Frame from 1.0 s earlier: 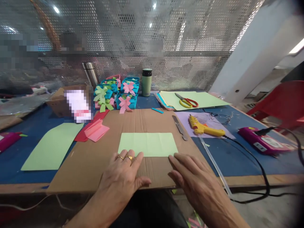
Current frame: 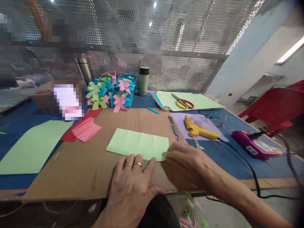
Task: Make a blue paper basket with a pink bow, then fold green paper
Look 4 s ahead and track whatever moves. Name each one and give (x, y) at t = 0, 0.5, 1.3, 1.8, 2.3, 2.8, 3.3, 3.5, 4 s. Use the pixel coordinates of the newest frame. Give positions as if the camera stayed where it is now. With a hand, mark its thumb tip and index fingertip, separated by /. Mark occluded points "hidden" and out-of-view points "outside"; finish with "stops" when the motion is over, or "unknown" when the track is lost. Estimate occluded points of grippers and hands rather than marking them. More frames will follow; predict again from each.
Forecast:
left hand: (163, 186)/(154, 158) (164, 183)/(154, 158) (161, 181)/(156, 157) (165, 183)/(155, 157) (165, 183)/(155, 158) (165, 183)/(155, 157) (170, 184)/(158, 158) (171, 184)/(157, 156) (172, 183)/(161, 157)
right hand: (169, 159)/(169, 166) (158, 146)/(158, 148) (156, 147)/(159, 148) (157, 146)/(159, 148) (160, 167)/(162, 166) (158, 167)/(162, 169) (161, 169)/(163, 168) (163, 169)/(161, 164) (169, 161)/(170, 163)

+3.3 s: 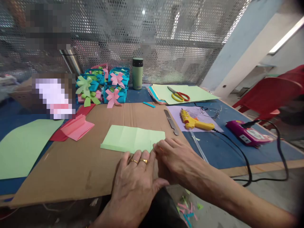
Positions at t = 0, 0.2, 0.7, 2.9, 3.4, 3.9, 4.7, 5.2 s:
creased light green paper sheet: (134, 140) (134, 139) (134, 139) (139, 137) (140, 140) (139, 141) (145, 139) (146, 138)
left hand: (167, 176)/(154, 152) (169, 176)/(154, 150) (169, 176)/(157, 151) (132, 177)/(120, 149) (131, 174)/(129, 161) (124, 168)/(131, 161) (129, 148)/(128, 152) (128, 147)/(128, 153)
right hand: (158, 162)/(160, 162) (160, 162)/(158, 157) (166, 154)/(167, 156) unknown

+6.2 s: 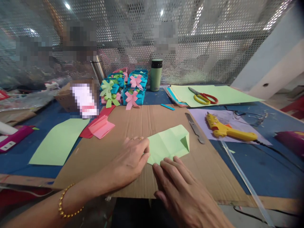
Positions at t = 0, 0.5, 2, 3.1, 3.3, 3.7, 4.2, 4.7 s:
creased light green paper sheet: (166, 144) (165, 145) (160, 145) (160, 146) (166, 150) stops
left hand: (146, 152)/(146, 157) (145, 152)/(146, 157) (161, 198)/(151, 157) (161, 194)/(154, 160) (157, 210)/(153, 160) (155, 207)/(151, 157) (154, 207)/(154, 160) (162, 222)/(154, 160)
right hand: (158, 188)/(152, 166) (157, 185)/(152, 166) (159, 185)/(152, 168) (147, 209)/(157, 177) (142, 208)/(155, 183) (134, 215)/(149, 188) (193, 178)/(191, 161) (179, 205)/(185, 155)

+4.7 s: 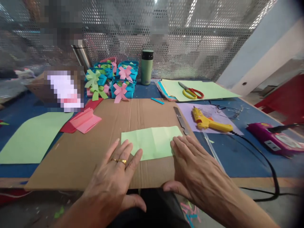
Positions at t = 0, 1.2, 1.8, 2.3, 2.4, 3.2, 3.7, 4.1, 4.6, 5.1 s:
creased light green paper sheet: (152, 143) (148, 145) (155, 164) (151, 156) (152, 155) (160, 157) (158, 156) (149, 157) (146, 144) (148, 168)
left hand: (147, 208)/(141, 152) (135, 158)/(137, 138) (114, 170)/(123, 176) (125, 166)/(130, 163) (136, 163)/(132, 159) (138, 163)/(140, 170) (140, 162)/(135, 163) (120, 139)/(112, 149) (110, 128)/(109, 137) (122, 132)/(118, 140)
right hand: (162, 191)/(171, 146) (178, 147)/(166, 138) (186, 169)/(187, 171) (179, 165)/(179, 171) (178, 155)/(176, 159) (172, 147)/(175, 149) (161, 156)/(186, 151) (166, 135)/(186, 149) (181, 123)/(185, 136) (188, 131)/(189, 136)

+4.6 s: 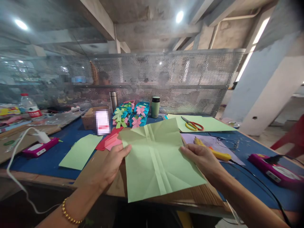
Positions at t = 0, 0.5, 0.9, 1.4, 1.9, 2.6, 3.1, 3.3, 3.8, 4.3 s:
creased light green paper sheet: (157, 160) (159, 176) (158, 187) (164, 185) (158, 174) (156, 178) (162, 178) (163, 179) (162, 179) (165, 179)
left hand: (136, 144)/(133, 152) (142, 148)/(138, 155) (150, 156)/(140, 158) (139, 136)/(136, 133) (134, 164)/(132, 143) (133, 153)/(130, 144) (138, 169)/(145, 167) (136, 171)/(143, 168) (140, 165)/(143, 166) (137, 157)/(153, 153)
right hand: (180, 146)/(186, 158) (182, 149)/(186, 156) (179, 152)/(177, 147) (166, 153)/(172, 157) (168, 148)/(167, 146) (151, 172)/(148, 180) (157, 174)/(151, 183) (158, 176)/(155, 186) (161, 177)/(158, 184) (209, 152)/(208, 150)

